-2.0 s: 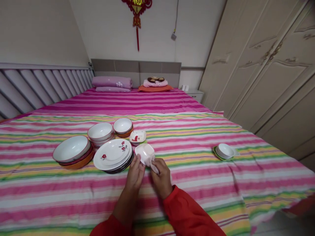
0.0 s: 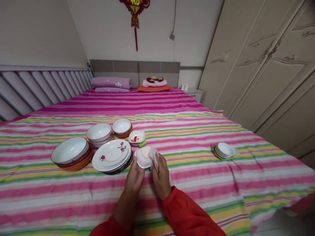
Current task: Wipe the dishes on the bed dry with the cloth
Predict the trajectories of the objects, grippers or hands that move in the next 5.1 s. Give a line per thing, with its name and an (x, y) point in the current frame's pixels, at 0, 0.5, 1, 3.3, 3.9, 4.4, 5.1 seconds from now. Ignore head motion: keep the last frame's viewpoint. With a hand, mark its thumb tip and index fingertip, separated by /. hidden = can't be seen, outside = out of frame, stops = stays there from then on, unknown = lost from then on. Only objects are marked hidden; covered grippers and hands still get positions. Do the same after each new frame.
pink square dish with cartoon print: (145, 157) (145, 155) (153, 160) (149, 156) (155, 159) (150, 162) (153, 165)
pale pink cloth: (155, 161) (152, 167) (159, 176) (148, 171) (162, 178) (160, 178) (157, 176)
left hand: (136, 155)/(140, 149) (137, 152)/(143, 149) (148, 160)/(152, 159) (146, 158)/(147, 156) (160, 169)/(164, 163) (141, 156)/(151, 153) (147, 157)/(156, 155)
right hand: (153, 165)/(153, 154) (155, 169)/(148, 168) (161, 156)/(158, 150) (148, 169)/(142, 161) (162, 157)/(162, 153) (158, 155)/(157, 152) (159, 157)/(157, 148)

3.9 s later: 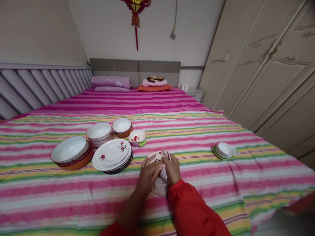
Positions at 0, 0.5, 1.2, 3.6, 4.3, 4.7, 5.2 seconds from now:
pink square dish with cartoon print: (156, 159) (151, 162) (153, 165) (151, 164) (147, 160) (144, 158) (152, 162)
pale pink cloth: (162, 178) (160, 177) (158, 176) (155, 175) (158, 179) (155, 180) (158, 178)
left hand: (161, 169)/(165, 163) (141, 156)/(151, 152) (147, 157)/(157, 154) (153, 160)/(158, 157) (145, 158)/(143, 150) (148, 158)/(143, 149) (155, 163)/(153, 152)
right hand: (162, 157)/(162, 153) (159, 155)/(158, 151) (159, 157)/(157, 147) (158, 163)/(153, 153) (155, 163)/(152, 167) (152, 169)/(153, 170) (156, 161)/(154, 156)

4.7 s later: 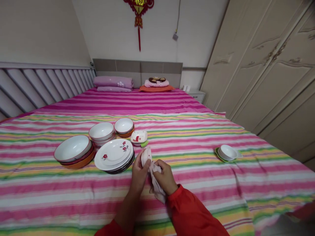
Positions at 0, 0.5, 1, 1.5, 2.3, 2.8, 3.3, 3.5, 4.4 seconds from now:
pink square dish with cartoon print: (146, 159) (154, 162) (150, 161) (151, 160) (155, 166) (152, 160) (144, 158) (156, 164) (154, 165)
pale pink cloth: (157, 181) (160, 179) (157, 178) (157, 178) (163, 178) (160, 183) (157, 189) (158, 192) (160, 182)
left hand: (150, 158)/(145, 149) (157, 164)/(155, 153) (149, 159)/(151, 153) (146, 159)/(151, 157) (152, 161)/(154, 154) (157, 166)/(149, 150) (150, 160)/(142, 148) (161, 168)/(154, 152) (152, 160)/(154, 152)
right hand: (154, 169)/(155, 170) (158, 161)/(156, 157) (157, 169)/(151, 166) (152, 172)/(147, 169) (160, 159)/(158, 158) unknown

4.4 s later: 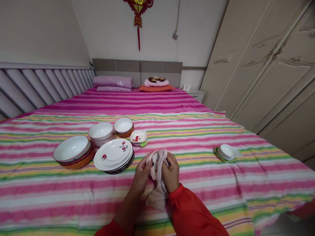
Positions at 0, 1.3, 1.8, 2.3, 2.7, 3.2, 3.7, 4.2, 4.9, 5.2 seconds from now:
pink square dish with cartoon print: (153, 165) (147, 161) (174, 139) (207, 136) stops
cream square dish with red print: (138, 136) (138, 136) (138, 136) (138, 136) (138, 136) (138, 137) (141, 148) (142, 154) (152, 160) (150, 161)
pale pink cloth: (159, 182) (158, 187) (155, 185) (155, 185) (155, 185) (155, 185) (155, 185) (157, 183) (159, 174) (157, 173)
left hand: (152, 160)/(153, 152) (136, 153)/(146, 150) (142, 154)/(156, 154) (151, 156)/(159, 158) (149, 156)/(154, 156) (149, 155)/(154, 156) (134, 153)/(144, 147) (130, 154)/(137, 146) (143, 154)/(152, 150) (146, 156)/(152, 152)
right hand: (163, 161)/(159, 154) (153, 162)/(160, 171) (176, 145)/(175, 150) (206, 135)/(200, 134) (163, 134)/(164, 134) (144, 138)/(145, 137) (148, 150)/(149, 152) (158, 157)/(160, 160) (158, 158)/(161, 156) (152, 166)/(147, 161)

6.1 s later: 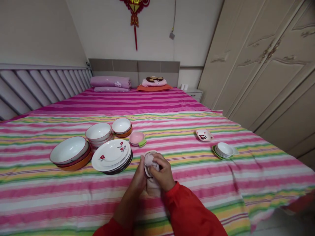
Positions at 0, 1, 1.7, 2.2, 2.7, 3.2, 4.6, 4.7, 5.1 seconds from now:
cream square dish with red print: (151, 163) (154, 161) (149, 162) (155, 168) (146, 159) hidden (153, 165) (152, 162) (152, 160)
pale pink cloth: (153, 172) (160, 177) (158, 171) (161, 162) (160, 169) (153, 166) (159, 164) (160, 168) (150, 168)
left hand: (144, 153)/(154, 152) (153, 163)/(154, 151) (141, 157)/(142, 150) (146, 156)/(158, 158) (136, 154)/(142, 149) unknown
right hand: (151, 165)/(147, 162) (161, 158)/(161, 153) (155, 158)/(156, 155) (161, 158)/(158, 151) (156, 157)/(157, 154) (150, 165)/(148, 162) (161, 158)/(155, 154) (161, 159)/(155, 156) (149, 172)/(143, 168)

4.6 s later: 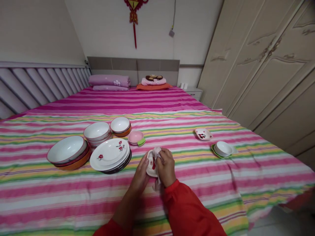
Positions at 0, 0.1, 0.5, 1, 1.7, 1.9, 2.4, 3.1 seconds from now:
cream square dish with red print: (152, 164) (151, 161) (151, 159) (151, 156) (154, 161) (149, 162) (156, 161) hidden
pale pink cloth: (157, 164) (158, 167) (148, 167) (158, 178) (158, 172) (154, 156) (161, 174) (149, 157)
right hand: (160, 157)/(154, 153) (160, 159)/(154, 155) (148, 171)/(141, 167) (158, 153)/(157, 150) (160, 152)/(156, 150) (151, 159)/(147, 158) (162, 150)/(158, 150) (147, 169)/(140, 172)

